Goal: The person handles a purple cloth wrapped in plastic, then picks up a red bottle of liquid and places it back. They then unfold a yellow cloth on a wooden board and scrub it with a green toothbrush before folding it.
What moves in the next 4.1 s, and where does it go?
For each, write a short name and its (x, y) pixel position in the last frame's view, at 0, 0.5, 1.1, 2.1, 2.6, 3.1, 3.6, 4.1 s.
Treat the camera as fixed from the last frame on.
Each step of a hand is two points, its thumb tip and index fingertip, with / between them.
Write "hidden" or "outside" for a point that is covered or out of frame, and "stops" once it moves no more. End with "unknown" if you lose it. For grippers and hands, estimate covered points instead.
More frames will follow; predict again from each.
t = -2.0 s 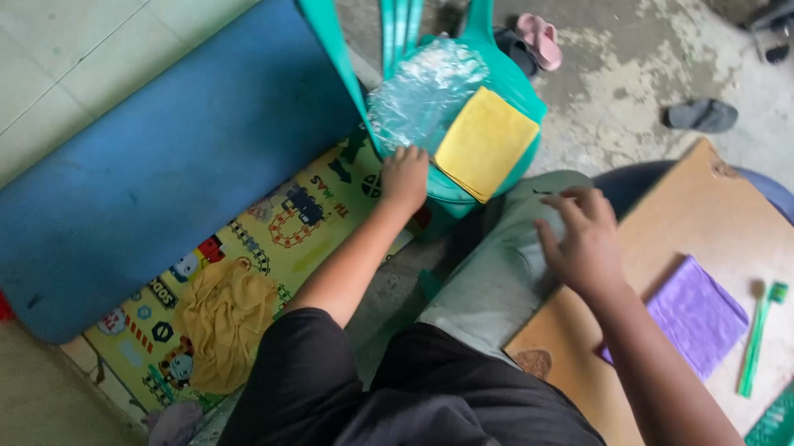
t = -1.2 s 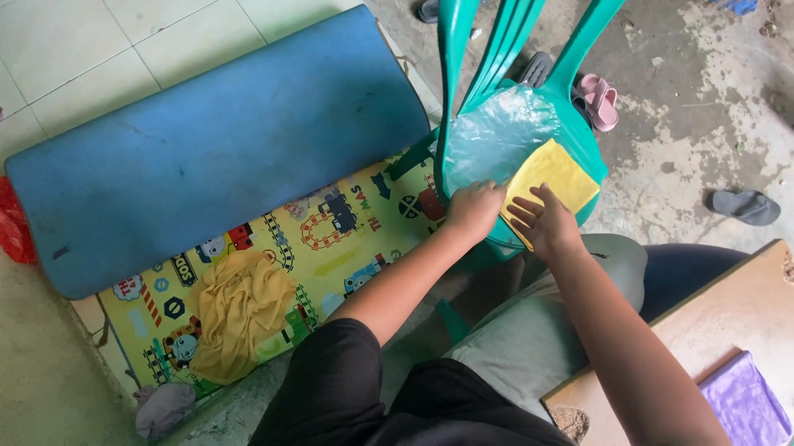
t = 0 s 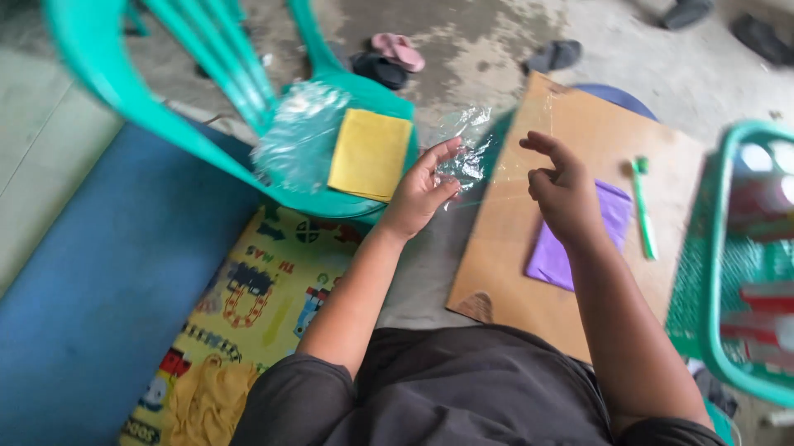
clear plastic sheet: (484, 151) (601, 219) (590, 226) (593, 226) (581, 229) (589, 229) (591, 229) (580, 232)
green toothbrush: (643, 208) (643, 208) (643, 208) (643, 208) (643, 208) (643, 208) (656, 204) (659, 205)
left hand: (460, 184)/(455, 138) (560, 235)/(575, 188) (558, 231)/(570, 192) (576, 255)/(603, 209) (556, 294)/(572, 245) (596, 240)/(596, 190) (589, 205)/(579, 160) (557, 164)/(560, 167)
right hand: (541, 178)/(533, 134) (641, 256)/(652, 211) (619, 253)/(648, 211) (582, 266)/(619, 235) (563, 308)/(585, 267) (596, 229)/(627, 201) (619, 225)/(653, 204) (623, 191)/(618, 181)

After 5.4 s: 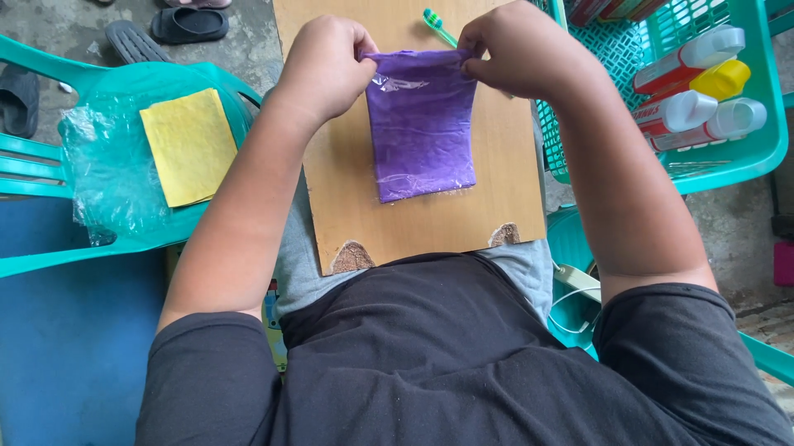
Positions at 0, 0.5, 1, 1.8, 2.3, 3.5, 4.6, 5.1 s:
purple cloth: (422, 126) (436, 73) (419, 158) (423, 169) (422, 169) (412, 166) (411, 177) (406, 173)
clear plastic sheet: (422, 126) (443, 97) (418, 170) (425, 181) (417, 173) (417, 173) (413, 186) (405, 181)
left hand: (364, 64)/(372, 72) (373, 136)/(384, 128) (387, 229)/(391, 225) (376, 107)/(380, 100) (377, 107)/(376, 105) (402, 198)/(395, 135) (395, 240)/(388, 152) (385, 163)/(361, 130)
right hand: (474, 69)/(467, 69) (503, 109)/(503, 112) (466, 215)/(464, 211) (458, 114)/(467, 97) (458, 105)/(461, 103) (446, 167)/(449, 151) (464, 199)/(446, 137) (455, 182)/(436, 125)

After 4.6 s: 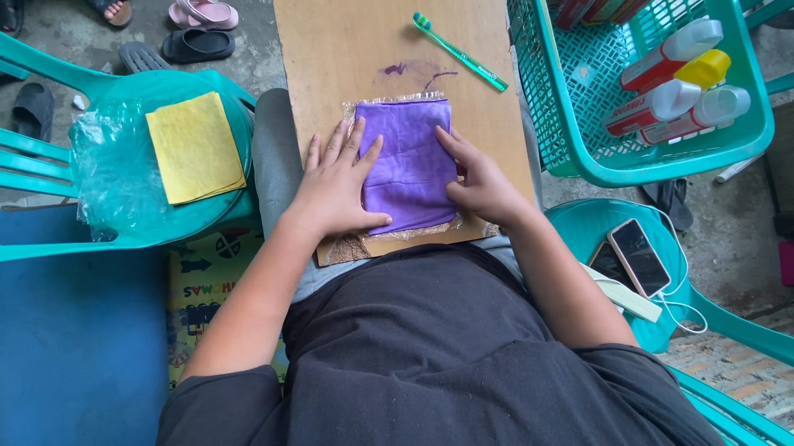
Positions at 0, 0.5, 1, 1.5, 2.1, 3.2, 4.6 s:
purple cloth: (406, 166) (400, 162) (400, 159) (400, 163) (399, 166) (399, 156) (395, 147)
clear plastic sheet: (406, 166) (398, 162) (399, 160) (399, 163) (396, 170) (396, 157) (392, 146)
left hand: (390, 225)/(383, 140) (379, 151)/(356, 121) (339, 112)/(337, 110) (343, 118)/(338, 89) (382, 244)/(378, 221) (369, 196)/(364, 197) (382, 196)/(381, 176)
right hand: (457, 187)/(438, 126) (448, 170)/(428, 115) (435, 166)/(441, 110) (438, 204)/(445, 144) (444, 222)/(444, 220) (421, 223)/(401, 192) (430, 176)/(431, 172)

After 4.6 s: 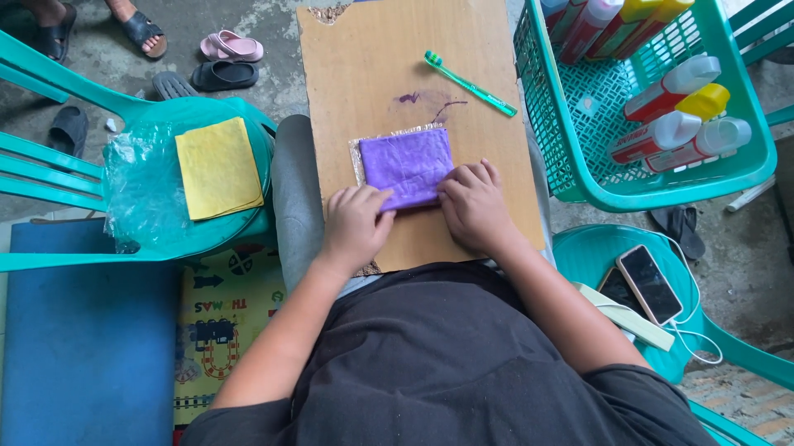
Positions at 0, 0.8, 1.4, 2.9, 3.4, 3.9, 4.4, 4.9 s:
purple cloth: (407, 168) (401, 155) (404, 155) (387, 144) stops
clear plastic sheet: (404, 167) (399, 153) (402, 154) (387, 144) stops
clear tube with red label: (636, 142) (636, 142) (636, 142) (636, 142) (636, 142) (636, 142) (637, 133) (674, 130)
translucent tube cap: (677, 129) (677, 129) (677, 129) (677, 129) (677, 129) (677, 129) (667, 121) (728, 111)
left hand: (393, 215)/(393, 196) (394, 197)/(397, 162) (386, 196)/(390, 160) (375, 166)/(369, 125) (378, 171)/(371, 128) (485, 179)/(490, 116) (628, 183)/(660, 131) (680, 145)/(727, 82)
right hand: (440, 196)/(441, 193) (385, 234)/(399, 175) (423, 193)/(429, 152) (383, 177)/(392, 128) (381, 183)/(394, 131) (545, 133)/(576, 97) (652, 126)/(685, 110) (702, 109)/(746, 103)

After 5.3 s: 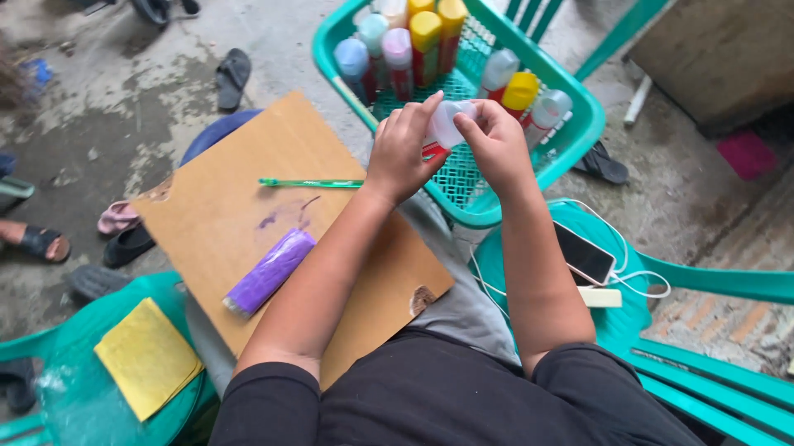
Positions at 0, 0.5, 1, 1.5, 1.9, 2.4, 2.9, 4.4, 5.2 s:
purple cloth: (270, 271) (270, 271) (270, 271) (261, 277) (243, 304) (268, 297) (262, 300) hidden hidden
clear plastic sheet: (269, 273) (269, 273) (269, 273) (259, 278) (242, 304) (269, 297) hidden hidden hidden
clear tube with red label: (437, 140) (251, 194) (200, 312) (202, 340) (219, 337) (236, 330) (261, 309) (248, 321) (235, 319)
translucent tube cap: (454, 121) (355, 112) (292, 156) (281, 155) (281, 155) (281, 155) (281, 155) (279, 155) (250, 302)
left hand: (445, 152)/(439, 94) (264, 215)/(223, 165) (204, 331)/(161, 301) (197, 358)/(171, 329) (216, 359)/(190, 325) (238, 350)/(213, 318) (269, 333)/(240, 303) (236, 366)/(202, 343) (229, 368)/(183, 336)
right hand: (457, 114)/(462, 126) (367, 82)/(368, 99) (275, 137)/(285, 119) (271, 290)/(241, 273) (256, 316)/(225, 304) (270, 307)/(252, 277) (266, 321)/(259, 290) (292, 159)/(270, 142) (266, 264)/(248, 266)

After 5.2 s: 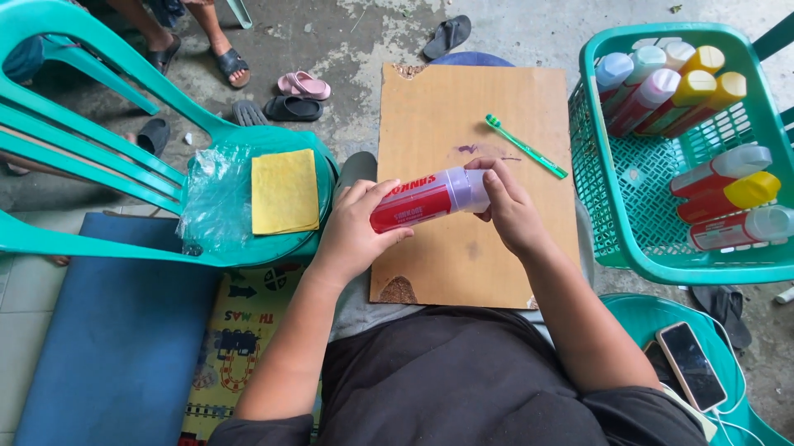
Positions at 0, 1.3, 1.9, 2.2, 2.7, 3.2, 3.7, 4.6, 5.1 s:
clear tube with red label: (412, 202) (425, 242) (431, 248) (435, 253) (444, 245) (456, 227) (449, 239) (450, 246) (478, 249)
translucent tube cap: (475, 190) (487, 237) (499, 243) (498, 252) (518, 241) (546, 231) (539, 250) (535, 265) (563, 260)
left hand: (409, 229)/(398, 181) (418, 266)/(421, 237) (427, 265)/(428, 249) (430, 265)/(433, 251) (426, 235)/(434, 232) (418, 196)/(442, 210) (415, 204)/(430, 218) (415, 202)/(436, 226) (433, 205)/(460, 232)
right hand: (490, 173)/(468, 167) (469, 247)/(473, 220) (482, 245)/(485, 229) (471, 257)/(481, 236) (489, 257)/(504, 226) (507, 253)/(540, 210) (504, 278)/(541, 235) (490, 287)/(525, 253) (502, 294)/(545, 249)

